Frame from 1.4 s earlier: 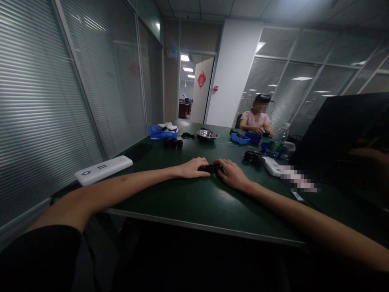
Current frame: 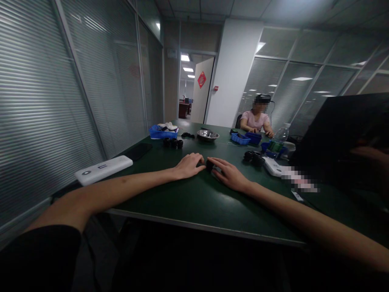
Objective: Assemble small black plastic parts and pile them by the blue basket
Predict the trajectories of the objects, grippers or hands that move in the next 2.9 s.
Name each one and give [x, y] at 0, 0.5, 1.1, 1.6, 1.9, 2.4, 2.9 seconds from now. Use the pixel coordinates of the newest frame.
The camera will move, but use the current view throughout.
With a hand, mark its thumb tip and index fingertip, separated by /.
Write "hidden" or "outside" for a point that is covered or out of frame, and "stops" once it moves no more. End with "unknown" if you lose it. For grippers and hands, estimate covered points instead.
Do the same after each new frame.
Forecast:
small black plastic part: [208, 165] [206, 168] [189, 151] [167, 145] [167, 145] hidden hidden
left hand: [206, 168]/[204, 165] [211, 173]/[214, 164] [197, 160]/[195, 154] [187, 156]/[175, 154] [187, 155]/[171, 158] [193, 163]/[188, 162] [194, 162]/[189, 163]
right hand: [215, 172]/[208, 159] [216, 173]/[210, 156] [217, 173]/[212, 154] [217, 173]/[211, 156] [216, 173]/[210, 158] [228, 163]/[226, 153] [247, 157]/[244, 154]

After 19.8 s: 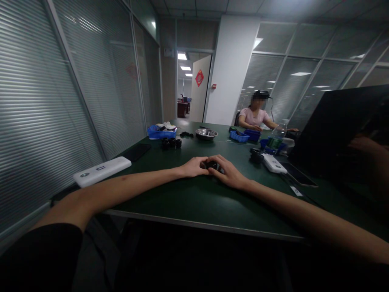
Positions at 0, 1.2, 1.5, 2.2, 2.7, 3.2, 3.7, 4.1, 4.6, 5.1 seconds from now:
right hand: [211, 170]/[207, 164] [213, 170]/[211, 160] [214, 169]/[211, 160] [216, 169]/[210, 159] [211, 169]/[209, 158] [211, 169]/[213, 163] [212, 169]/[215, 164] [212, 168]/[212, 165] [214, 167]/[213, 165] [215, 167]/[215, 167]

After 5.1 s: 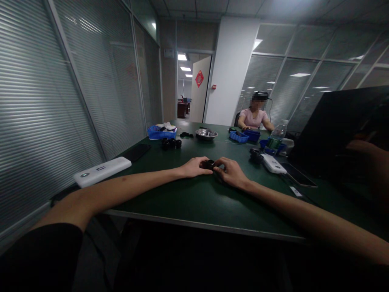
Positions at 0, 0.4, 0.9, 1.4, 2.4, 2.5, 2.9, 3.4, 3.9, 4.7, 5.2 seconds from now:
right hand: [215, 168]/[215, 168] [216, 168]/[217, 168] [216, 168]/[218, 172] [213, 168]/[217, 172] [213, 169]/[217, 172] [213, 169]/[217, 173] [215, 170]/[217, 175] [213, 170]/[218, 175] [212, 169]/[218, 169] [214, 169]/[207, 162] [215, 170]/[207, 163]

